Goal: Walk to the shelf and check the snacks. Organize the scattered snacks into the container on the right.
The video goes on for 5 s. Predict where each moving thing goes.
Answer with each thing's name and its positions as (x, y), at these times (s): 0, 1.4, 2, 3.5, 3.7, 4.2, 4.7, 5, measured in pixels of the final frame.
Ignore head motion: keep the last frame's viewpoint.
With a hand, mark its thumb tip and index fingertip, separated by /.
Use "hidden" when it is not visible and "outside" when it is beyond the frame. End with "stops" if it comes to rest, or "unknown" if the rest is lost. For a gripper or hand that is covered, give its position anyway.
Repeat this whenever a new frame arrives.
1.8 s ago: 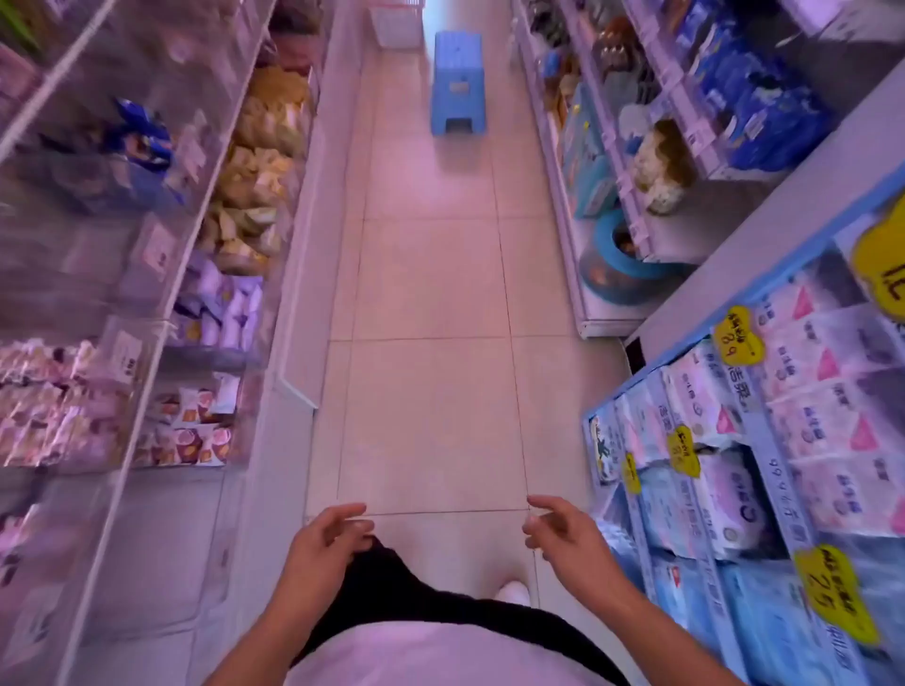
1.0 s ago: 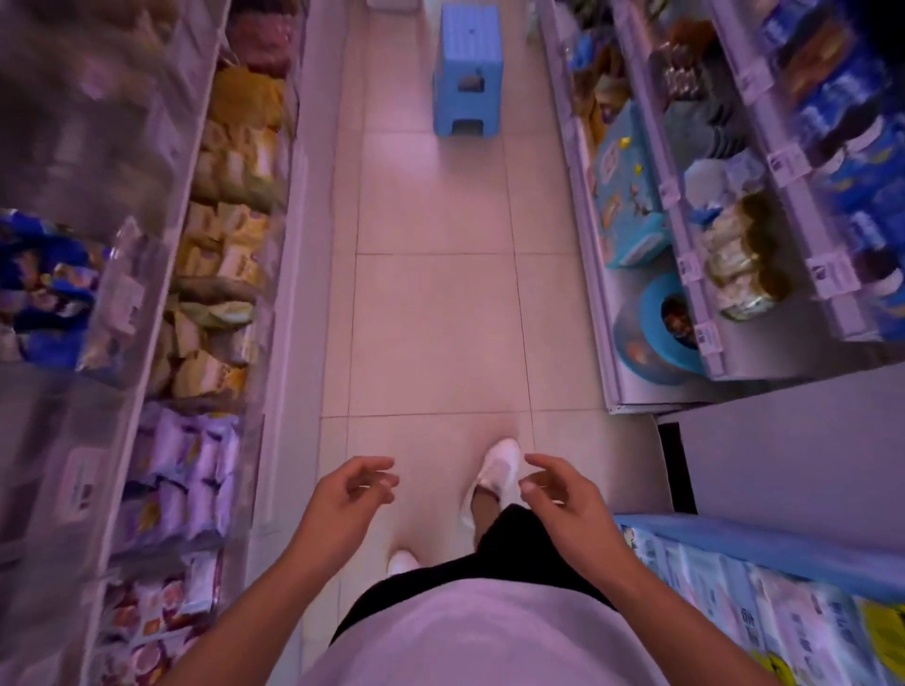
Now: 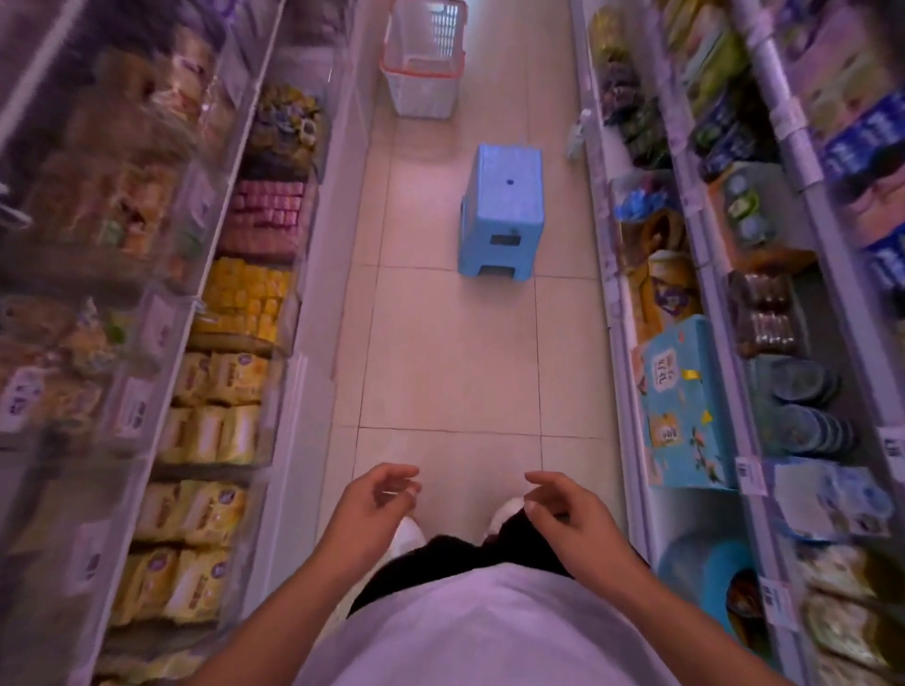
handful of blue snack cups: hidden hidden hidden (294, 117) (294, 117) (288, 110) (286, 89) (295, 71)
left hand: (414, 490)/(421, 474) (342, 65)/(344, 50) (322, 35)/(319, 21) (307, 122)/(283, 112) (305, 124)/(278, 111) (301, 115)/(278, 107) (293, 80)/(280, 68) (311, 57)/(282, 45)
right hand: (530, 506)/(522, 479) (424, 71)/(417, 64) outside (317, 115)/(308, 110) (320, 115)/(308, 112) (292, 90)/(288, 85) (280, 71)/(281, 83) (282, 51)/(275, 67)

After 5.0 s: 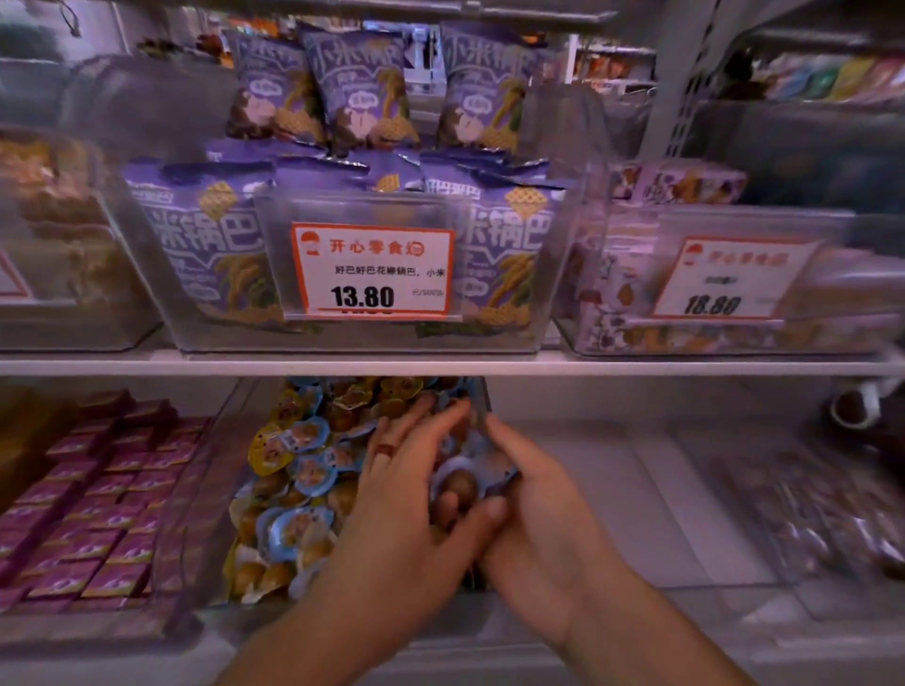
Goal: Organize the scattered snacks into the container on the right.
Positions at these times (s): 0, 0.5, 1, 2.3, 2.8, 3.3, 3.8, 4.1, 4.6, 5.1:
handful of blue snack cups: (471, 474) (563, 524) (563, 524) (563, 524) (563, 524) hidden hidden hidden hidden hidden
handful of blue snack cups: hidden hidden (383, 482) (558, 441) (534, 455) stops
handful of blue snack cups: hidden hidden hidden hidden hidden (354, 493) (305, 469) (315, 467) (350, 469) (490, 483)
left hand: (510, 509)/(480, 410) (378, 483)/(371, 440) (373, 496)/(363, 426) (442, 472)/(442, 427) (427, 514)/(427, 477) (368, 508)/(360, 468) (321, 468)/(304, 452) (330, 476)/(339, 455) (377, 468)/(346, 464) (515, 517)/(476, 407)
right hand: (479, 417)/(434, 419) (571, 443)/(556, 425) (393, 497)/(396, 428) (545, 433)/(537, 433) (562, 415)/(539, 396) (418, 449)/(410, 387) (408, 467)/(389, 403) (407, 467)/(394, 419) (413, 397)/(415, 397) (480, 452)/(456, 441)

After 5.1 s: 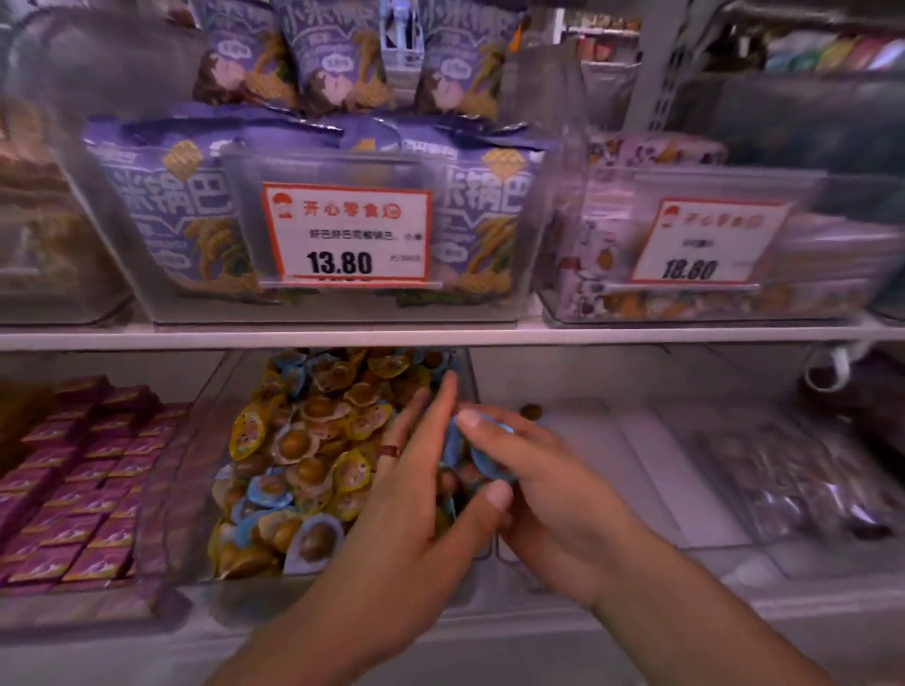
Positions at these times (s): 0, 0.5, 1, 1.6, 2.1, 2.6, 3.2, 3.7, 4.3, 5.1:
handful of blue snack cups: (474, 453) (543, 490) hidden hidden hidden hidden hidden hidden hidden hidden
handful of blue snack cups: hidden hidden hidden (465, 398) (512, 440) (521, 448) (554, 501) hidden hidden hidden
handful of blue snack cups: hidden hidden hidden hidden hidden hidden hidden hidden (424, 461) (509, 415)
left hand: (498, 481)/(458, 377) (369, 460)/(386, 455) (336, 558)/(330, 504) (365, 495)/(376, 484) (440, 499)/(424, 496) (552, 440)/(525, 405) (465, 500)/(459, 452) (404, 437)/(400, 412) (446, 463)/(450, 439) (460, 446)/(462, 400)
right hand: (463, 420)/(439, 412) (577, 406)/(557, 392) (404, 508)/(390, 464) (469, 390)/(447, 387) (505, 423)/(488, 425) (528, 414)/(481, 411) (540, 426)/(528, 420) (498, 444)/(481, 422) (496, 443)/(480, 418) (481, 403)/(484, 384)

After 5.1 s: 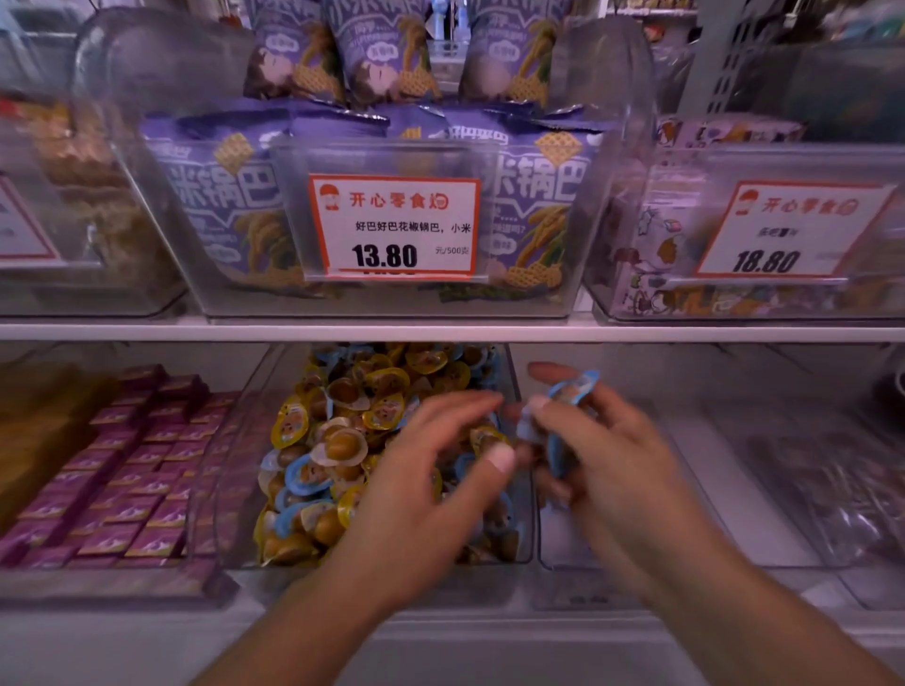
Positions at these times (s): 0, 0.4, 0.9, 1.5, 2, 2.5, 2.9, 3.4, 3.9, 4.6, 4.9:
handful of blue snack cups: (556, 416) (571, 501) hidden hidden hidden hidden hidden hidden hidden hidden hidden
handful of blue snack cups: hidden hidden hidden (394, 448) (399, 429) (490, 433) (601, 496) hidden hidden hidden hidden
left hand: (503, 447)/(505, 398) (498, 535)/(489, 436) (454, 483)/(461, 470) (386, 418)/(401, 414) (335, 397)/(351, 394) (488, 454)/(494, 394) (413, 434)/(425, 418) (255, 414)/(290, 381) (286, 494)/(288, 447) (322, 469)/(335, 436) (375, 522)/(381, 478)
right hand: (525, 403)/(528, 382) (576, 447)/(562, 415) (553, 419)/(529, 406) (438, 491)/(433, 457) (411, 433)/(421, 423) (466, 397)/(450, 397) (608, 400)/(603, 408) (536, 375)/(516, 362) (314, 463)/(297, 420) (393, 433)/(367, 412) (403, 442)/(378, 428)

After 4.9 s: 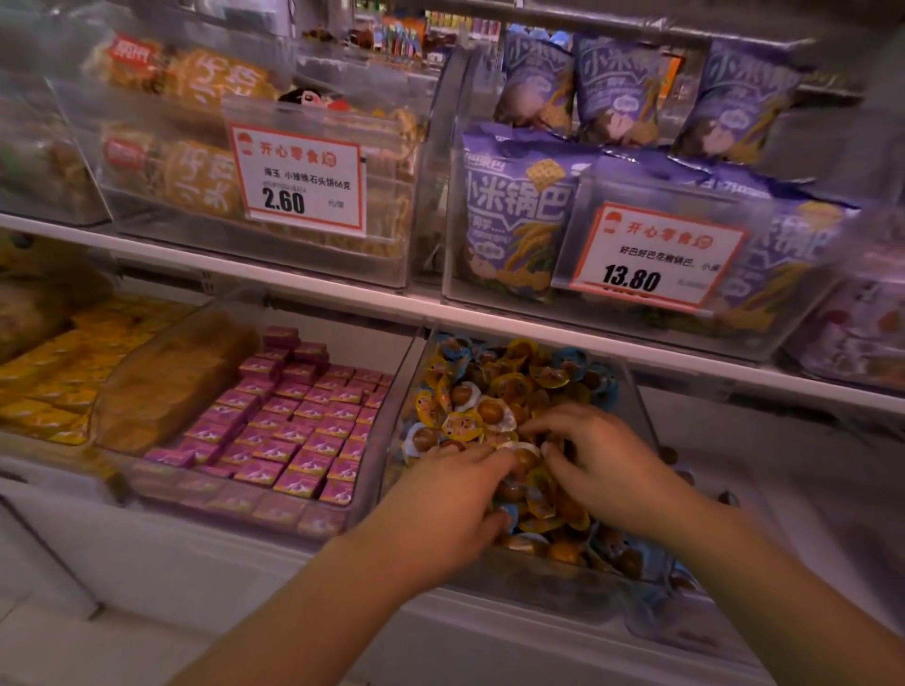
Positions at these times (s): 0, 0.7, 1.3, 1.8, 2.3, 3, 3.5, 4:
handful of blue snack cups: hidden (486, 464) (664, 458) (733, 521) hidden hidden hidden hidden
handful of blue snack cups: hidden hidden hidden hidden hidden (575, 399) (528, 440) (545, 425)
left hand: (513, 510)/(520, 472) (501, 485)/(505, 459) (685, 512)/(657, 411) (627, 491)/(617, 446) (605, 406)/(591, 392) (595, 419)/(591, 391) (526, 407)/(550, 418) (565, 427)/(584, 399)
right hand: (541, 444)/(514, 427) (497, 371)/(500, 367) (650, 431)/(644, 417) (765, 440)/(747, 444) (631, 474)/(651, 414) (632, 476)/(656, 413) (576, 461)/(584, 394) (563, 411)/(529, 399)

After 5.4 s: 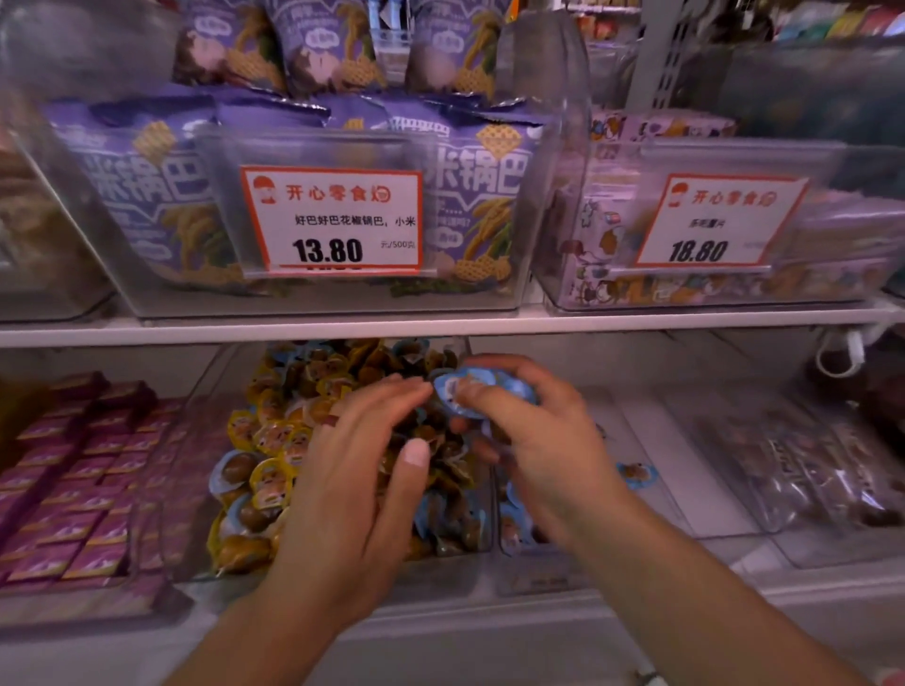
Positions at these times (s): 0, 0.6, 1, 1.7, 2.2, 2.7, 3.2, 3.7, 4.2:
handful of blue snack cups: hidden hidden hidden hidden (380, 418) (459, 439) (575, 449) hidden hidden
left hand: (412, 435)/(430, 385) (436, 491)/(433, 441) (378, 460)/(370, 465) (303, 466)/(304, 428) (328, 416)/(320, 391) (457, 438)/(437, 357) (401, 453)/(401, 433) (345, 461)/(351, 434) (300, 463)/(328, 429)
right hand: (459, 385)/(459, 375) (492, 409)/(473, 384) (442, 425)/(414, 383) (373, 454)/(371, 410) (375, 404)/(370, 383) (437, 399)/(415, 398) (609, 349)/(588, 364) (413, 447)/(389, 404) (400, 463)/(396, 422)

